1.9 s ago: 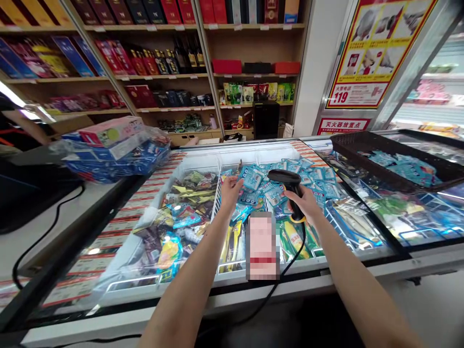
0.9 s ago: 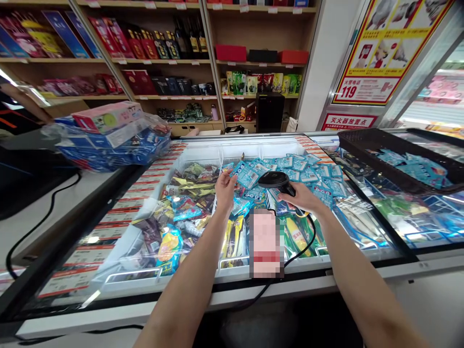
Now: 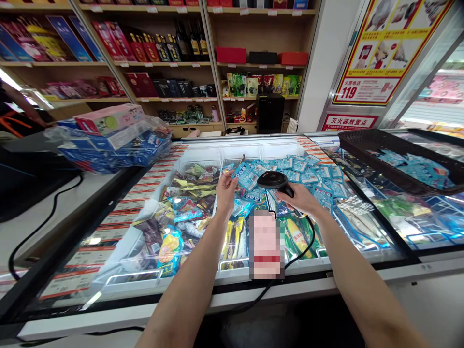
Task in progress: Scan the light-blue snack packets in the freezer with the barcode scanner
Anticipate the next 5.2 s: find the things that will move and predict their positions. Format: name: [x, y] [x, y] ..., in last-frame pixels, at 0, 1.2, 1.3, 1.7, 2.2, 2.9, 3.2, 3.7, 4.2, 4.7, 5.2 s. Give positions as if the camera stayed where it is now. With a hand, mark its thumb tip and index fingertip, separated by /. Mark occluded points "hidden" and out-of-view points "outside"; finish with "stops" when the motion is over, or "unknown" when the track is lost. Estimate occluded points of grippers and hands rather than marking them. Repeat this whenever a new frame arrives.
black handheld barcode scanner: [278, 185] [288, 180] [293, 179] [295, 178] [292, 180] stops
light-blue snack packet: [246, 177] [212, 174] [205, 175] [200, 181] [217, 178] [251, 185] [249, 185] hidden hidden hidden hidden
left hand: [239, 179]/[235, 172] [202, 175]/[199, 171] [197, 177]/[192, 171] [191, 182]/[186, 177] [211, 178]/[207, 174] [259, 192]/[258, 181] [258, 188]/[255, 184] [231, 172]/[241, 198] [237, 175]/[244, 200] [265, 188]/[257, 177] [259, 180]/[256, 178]
right hand: [278, 194]/[282, 198] [285, 185]/[285, 189] [289, 181]/[287, 184] [291, 180]/[289, 183] [287, 183]/[286, 187] [299, 175]/[309, 173] [294, 176]/[306, 169] [307, 168]/[297, 198] [305, 169]/[296, 197] [285, 187]/[299, 195] [286, 182]/[296, 190]

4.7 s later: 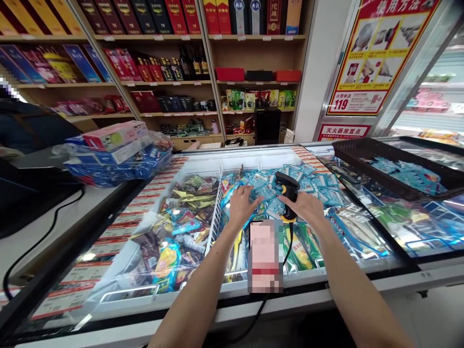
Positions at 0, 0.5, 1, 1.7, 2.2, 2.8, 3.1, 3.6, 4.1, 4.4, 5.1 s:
black handheld barcode scanner: [289, 190] [286, 191] [287, 188] [287, 188] [288, 191] [275, 182] [271, 191] [268, 195] [269, 193] [280, 183] [286, 182]
light-blue snack packet: hidden hidden hidden hidden [252, 191] [243, 189] [241, 187] [240, 186] [240, 187] [220, 189] [215, 196]
left hand: [263, 198]/[255, 187] [256, 190]/[254, 189] [229, 178]/[236, 202] [246, 180]/[249, 206] [265, 200]/[257, 189] [240, 189]/[235, 181] [237, 188]/[233, 181] [237, 188]/[233, 179] [236, 188]/[231, 178] [217, 190]/[209, 183] [258, 205]/[244, 199]
right hand: [281, 196]/[296, 204] [282, 192]/[293, 200] [296, 171]/[284, 195] [281, 176]/[279, 205] [280, 197]/[293, 201] [280, 197]/[282, 188] [279, 204]/[278, 194] [277, 208]/[275, 199] [276, 206]/[275, 197] [279, 194]/[280, 193] [286, 183]/[285, 184]

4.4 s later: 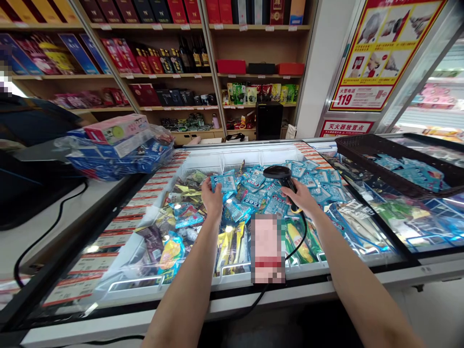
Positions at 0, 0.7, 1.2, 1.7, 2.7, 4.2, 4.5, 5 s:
black handheld barcode scanner: [283, 178] [290, 177] [285, 173] [272, 179] [267, 192] [271, 185] [273, 182] [276, 179]
light-blue snack packet: hidden hidden [256, 198] [249, 190] [240, 183] [223, 189] [209, 191] [207, 191]
left hand: [220, 184]/[212, 177] [261, 200]/[247, 193] [259, 210]/[255, 190] [247, 200]/[248, 181] [236, 188]/[233, 176] [234, 192]/[235, 186] [228, 190]/[229, 182] [254, 175]/[249, 170]
right hand: [282, 188]/[283, 187] [290, 177]/[288, 179] [287, 174]/[285, 176] [276, 193]/[276, 179] [276, 200]/[272, 189] [275, 196]/[278, 184] [276, 192]/[279, 181] [278, 189]/[281, 180]

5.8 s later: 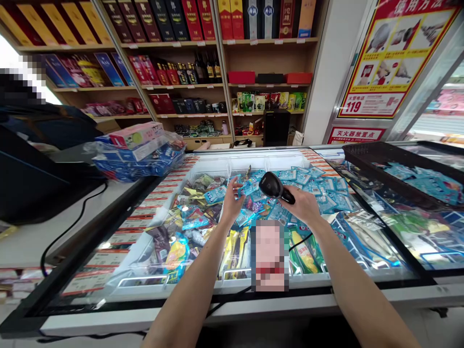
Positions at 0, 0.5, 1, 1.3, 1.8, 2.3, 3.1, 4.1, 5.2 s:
black handheld barcode scanner: [276, 188] [269, 198] [268, 200] [267, 199] [268, 199] [272, 195] [278, 189] [282, 181] [269, 196]
light-blue snack packet: [247, 188] [245, 190] [245, 190] [244, 190] [245, 190] [224, 191] [206, 199] stops
light-blue snack packet: hidden hidden hidden hidden hidden hidden hidden [254, 192] [244, 190]
left hand: [245, 196]/[238, 178] [238, 190]/[234, 182] [237, 189]/[234, 183] [238, 189]/[235, 182] [239, 189]/[235, 182] [219, 189]/[211, 182] [223, 198]/[222, 192] [258, 195]/[249, 184] [239, 191]/[233, 188]
right hand: [282, 198]/[283, 187] [278, 207]/[274, 196] [278, 209]/[274, 198] [277, 208]/[274, 198] [277, 208]/[274, 197] [279, 204]/[279, 194] [282, 199]/[285, 189] [284, 193]/[287, 183] [278, 206]/[276, 194]

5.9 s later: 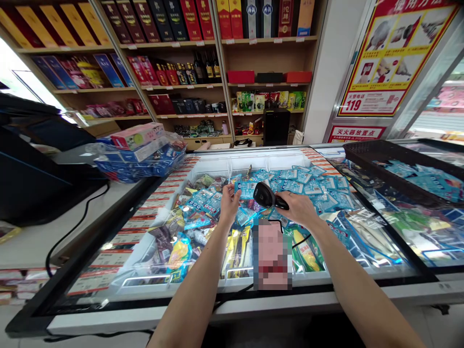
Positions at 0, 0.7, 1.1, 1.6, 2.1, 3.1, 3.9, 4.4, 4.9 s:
black handheld barcode scanner: [269, 197] [270, 195] [272, 188] [271, 192] [277, 183] [277, 190] [275, 191] [272, 196] [272, 197]
light-blue snack packet: [246, 190] [246, 191] [223, 192] [210, 201] [203, 200] [208, 197] stops
left hand: [241, 191]/[236, 188] [241, 191]/[235, 186] [223, 192]/[219, 183] [237, 204]/[234, 194] [217, 201]/[223, 196] [256, 185]/[252, 178] [242, 192]/[238, 180] [240, 189]/[242, 187] [242, 189]/[243, 186]
right hand: [278, 207]/[276, 197] [277, 205]/[276, 193] [277, 202]/[277, 185] [278, 204]/[274, 188] [283, 196]/[282, 181] [285, 199]/[282, 186] [284, 201]/[281, 188] [282, 205]/[278, 194] [281, 206]/[277, 194]

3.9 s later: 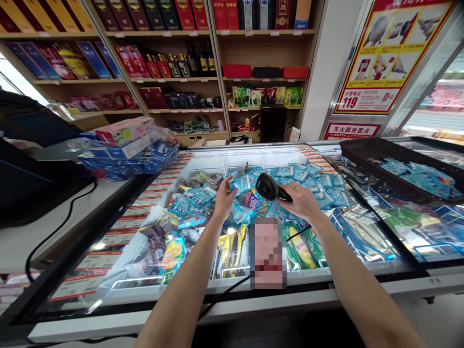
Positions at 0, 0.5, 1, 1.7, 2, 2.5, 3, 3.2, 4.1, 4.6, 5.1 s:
black handheld barcode scanner: [272, 189] [269, 194] [268, 195] [268, 195] [269, 192] [278, 184] [282, 180] [285, 177] [279, 181] [272, 188] [271, 191]
light-blue snack packet: [243, 183] [242, 186] [242, 187] [243, 186] [239, 185] [207, 194] stops
left hand: [237, 190]/[233, 178] [236, 187]/[237, 185] [237, 187]/[238, 184] [239, 188]/[239, 184] [234, 186]/[231, 178] [233, 187]/[225, 177] [240, 189]/[246, 186] [252, 191]/[251, 191] [251, 186]/[245, 182] [242, 185]/[240, 184] [243, 185]/[240, 184]
right hand: [281, 199]/[278, 186] [278, 203]/[275, 192] [278, 204]/[273, 192] [278, 204]/[274, 192] [279, 202]/[275, 190] [284, 195]/[284, 184] [288, 193]/[289, 181] [291, 189]/[291, 178] [286, 192]/[286, 182] [281, 198]/[278, 187] [280, 201]/[278, 189]

